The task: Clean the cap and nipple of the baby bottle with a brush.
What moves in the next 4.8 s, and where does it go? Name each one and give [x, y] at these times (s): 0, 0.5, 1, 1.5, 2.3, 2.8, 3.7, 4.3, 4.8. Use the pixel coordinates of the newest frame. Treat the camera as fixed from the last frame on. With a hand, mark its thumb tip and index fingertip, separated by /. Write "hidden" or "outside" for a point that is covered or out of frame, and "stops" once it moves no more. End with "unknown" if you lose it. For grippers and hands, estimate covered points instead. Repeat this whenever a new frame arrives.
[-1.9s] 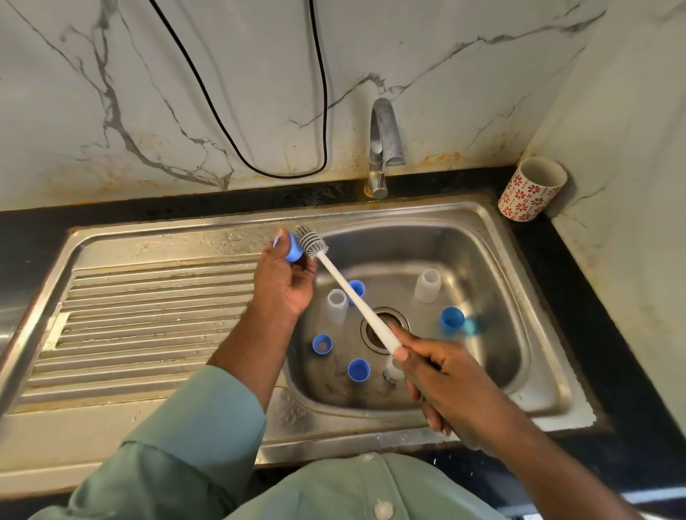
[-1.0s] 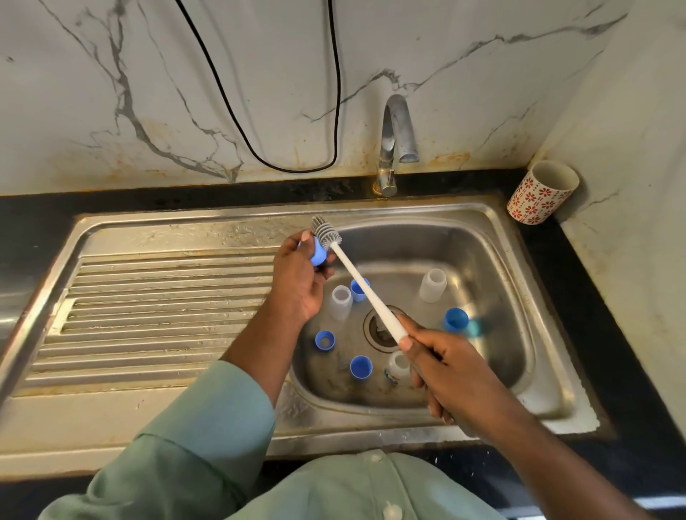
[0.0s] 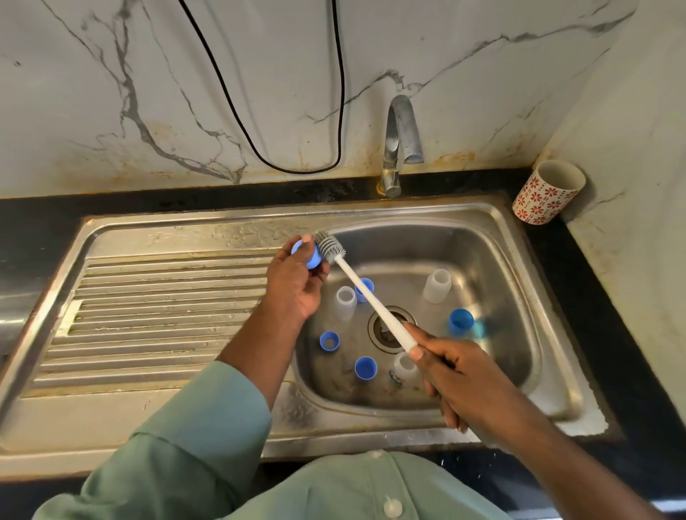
white bottle brush with grey bristles and grip: [396, 327] [393, 319] [394, 322] [390, 325] [398, 327] [415, 313] [392, 304] stops
blue bottle screw ring: [307, 254] [309, 249] [310, 248] [298, 244] [311, 253] [321, 253] [320, 237] [307, 235] [325, 244]
left hand: [315, 237]/[308, 236] [317, 235]/[313, 234] [315, 232]/[314, 235] [311, 228]/[309, 229] [315, 235]/[318, 235] [340, 252]/[329, 226] [310, 220]/[326, 230] [301, 227]/[317, 229] [316, 236]/[337, 236]
right hand: [411, 342]/[394, 332] [405, 333]/[390, 322] [409, 341]/[392, 333] [407, 344]/[393, 332] [415, 349]/[407, 351] [436, 336]/[421, 306] [409, 328]/[392, 305] [405, 327]/[388, 325] [410, 327]/[391, 313]

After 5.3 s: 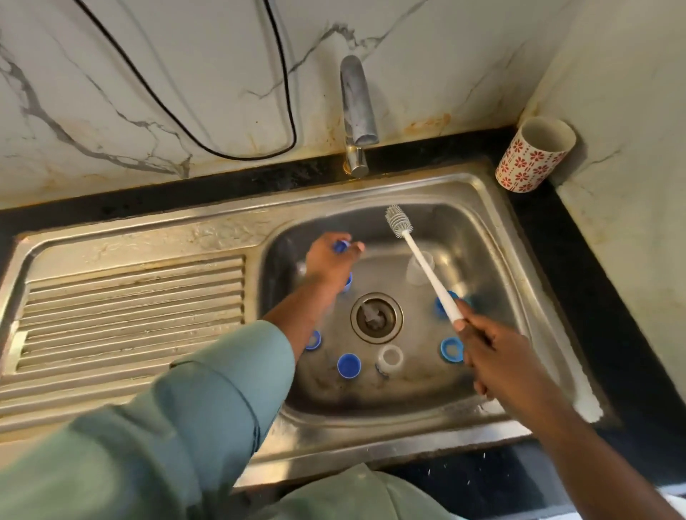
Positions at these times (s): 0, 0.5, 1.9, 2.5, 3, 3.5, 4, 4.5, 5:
white bottle brush with grey bristles and grip: [445, 298] [480, 277] [393, 343] [382, 382] [441, 320] [410, 303] [402, 341] [414, 340] [400, 357]
blue bottle screw ring: [341, 247] [369, 278] stops
light blue bottle screw ring: [452, 351] [452, 351] [232, 307] [279, 268] [287, 259] [270, 251] [273, 258] [274, 258] [270, 272]
left hand: [360, 243]/[352, 238] [416, 276]/[417, 267] [227, 290]/[230, 293] [261, 257]/[266, 256] [278, 239]/[285, 239] [261, 235]/[269, 237] [259, 242]/[271, 241] [262, 241]/[274, 240] [232, 241]/[264, 262]
right hand: [455, 321]/[449, 298] [485, 298]/[481, 284] [434, 380]/[413, 345] [415, 400]/[400, 399] [474, 340]/[463, 352] [439, 322]/[424, 319] [436, 355]/[422, 349] [449, 355]/[433, 346] [432, 372]/[417, 372]

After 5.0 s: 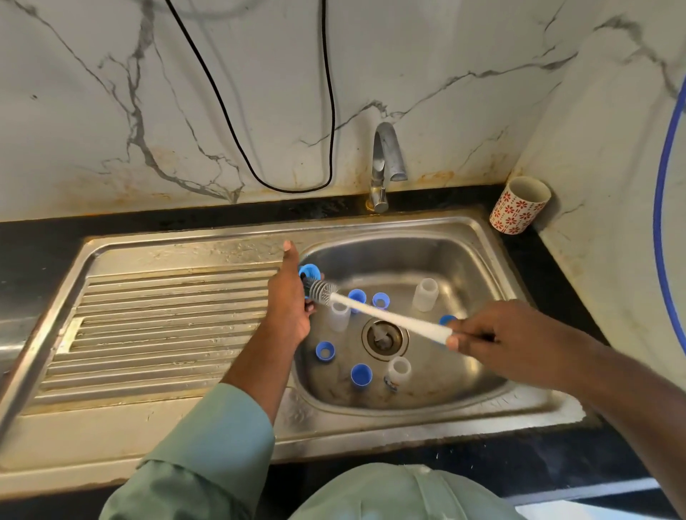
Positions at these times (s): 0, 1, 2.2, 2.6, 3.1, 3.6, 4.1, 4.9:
white bottle brush with grey bristles and grip: [422, 327] [390, 326] [379, 287] [386, 305] [404, 310] [428, 295] [424, 308] [437, 312]
light blue bottle screw ring: [310, 274] [298, 253] [303, 234] [287, 237] [294, 252] [317, 245] [305, 248] [313, 245]
left hand: [288, 244]/[308, 265] [282, 233]/[303, 232] [304, 219]/[300, 219] [291, 221]/[285, 219] [299, 235]/[296, 223] [315, 227]/[313, 226] [315, 230]/[314, 234] [319, 222]/[316, 231]
right hand: [447, 337]/[435, 339] [410, 348]/[384, 323] [392, 309]/[380, 316] [406, 325]/[402, 328] [423, 321]/[408, 322] [448, 307]/[429, 297] [445, 317]/[428, 292] [456, 325]/[437, 300]

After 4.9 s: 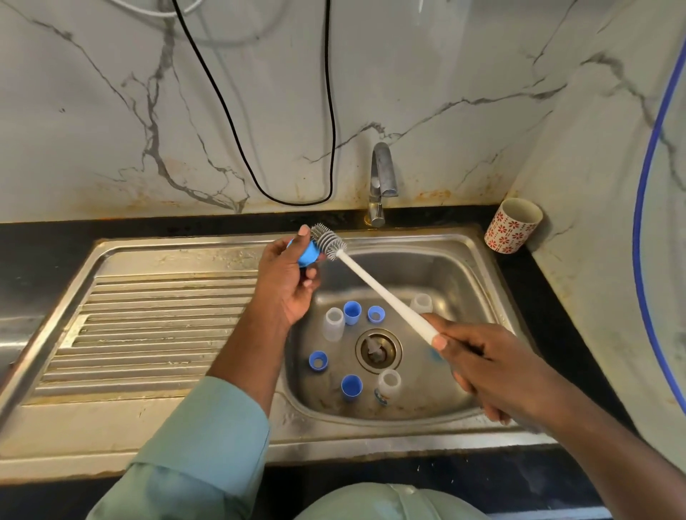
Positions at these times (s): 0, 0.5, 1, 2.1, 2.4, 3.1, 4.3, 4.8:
white bottle brush with grey bristles and grip: [415, 319] [405, 328] [406, 337] [428, 335] [404, 356] [397, 329] [438, 323] [405, 328]
light blue bottle screw ring: [305, 253] [307, 264] [310, 263] [310, 260] [299, 276] [312, 278] [322, 283] [315, 276]
left hand: [311, 231]/[309, 240] [311, 252]/[313, 241] [308, 233]/[317, 236] [323, 244]/[312, 243] [294, 257]/[298, 257] [318, 261]/[314, 257] [339, 262]/[328, 244] [295, 253]/[325, 269]
right hand: [432, 332]/[415, 308] [424, 339]/[408, 318] [423, 345]/[410, 326] [446, 350]/[427, 321] [422, 371]/[405, 350] [417, 342]/[404, 336] [465, 339]/[444, 327] [423, 347]/[405, 328]

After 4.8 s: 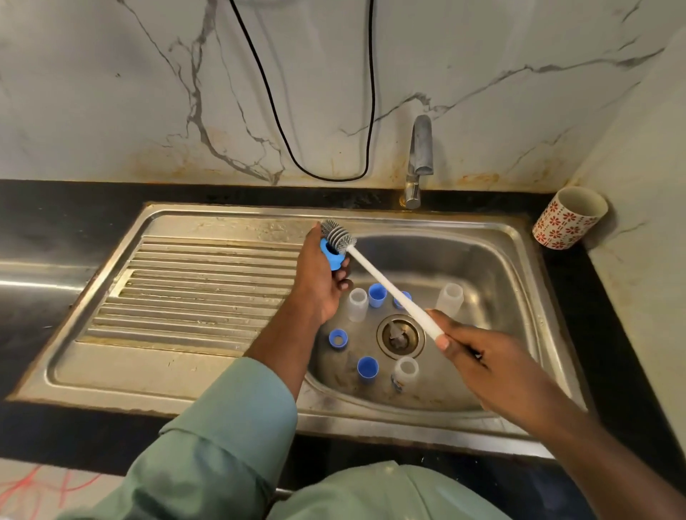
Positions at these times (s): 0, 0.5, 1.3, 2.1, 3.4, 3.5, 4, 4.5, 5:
white bottle brush with grey bristles and grip: [420, 316] [379, 317] [338, 330] [521, 320] [464, 313] [467, 315] [449, 312] [446, 318] [422, 300]
light blue bottle screw ring: [332, 253] [325, 259] [315, 261] [445, 318] [438, 379] stops
clear silicone bottle nipple: hidden hidden hidden hidden hidden hidden hidden [339, 284] [305, 252]
left hand: [318, 228]/[347, 247] [292, 224]/[336, 246] [291, 222]/[323, 249] [471, 324]/[458, 311] [380, 366]/[376, 348] [363, 341]/[366, 338] [356, 353]/[358, 348] [335, 274]/[345, 283] [310, 252]/[315, 248]
right hand: [438, 339]/[420, 317] [396, 343]/[378, 336] [348, 359]/[335, 356] [539, 345]/[524, 322] [479, 336]/[469, 314] [481, 338]/[472, 317] [457, 330]/[453, 311] [474, 349]/[461, 315] [487, 350]/[450, 306]

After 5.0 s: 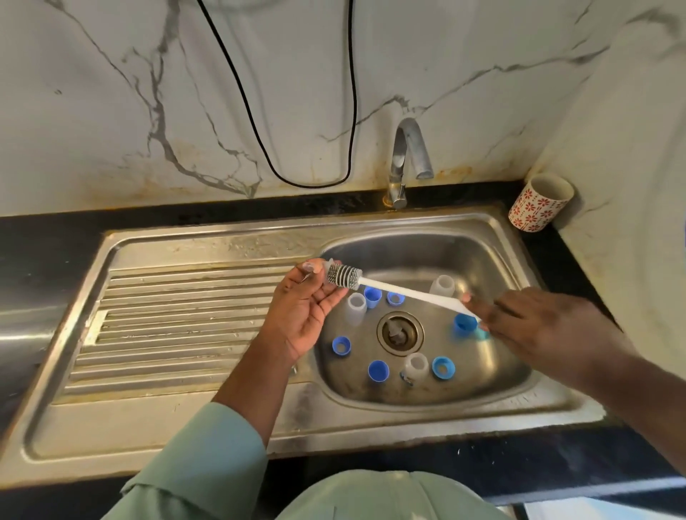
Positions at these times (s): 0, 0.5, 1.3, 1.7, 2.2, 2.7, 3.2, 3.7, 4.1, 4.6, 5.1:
white bottle brush with grey bristles and grip: [442, 301] [420, 313] [402, 333] [415, 310] [433, 332] [403, 315] [398, 306] [388, 317] [401, 327] [399, 304] [404, 299]
clear silicone bottle nipple: [318, 269] [318, 279] [305, 265] [313, 263] [326, 278] [310, 261] [306, 259] [298, 257] [305, 258] [298, 260] [293, 262]
left hand: [324, 269]/[328, 264] [328, 248]/[333, 263] [319, 239]/[316, 249] [325, 239]/[324, 249] [327, 246]/[335, 264] [315, 233]/[319, 247] [305, 231]/[318, 242] [305, 231]/[300, 246] [303, 225]/[310, 246] [280, 234]/[300, 249] [284, 251]/[308, 241]
right hand: [510, 340]/[472, 304] [457, 349]/[431, 310] [416, 326]/[406, 356] [432, 323]/[437, 330] [451, 320]/[460, 368] [423, 329]/[427, 333] [415, 323]/[429, 310] [408, 329]/[420, 348] [422, 317]/[424, 366] [417, 328]/[430, 318] [423, 327]/[433, 317]

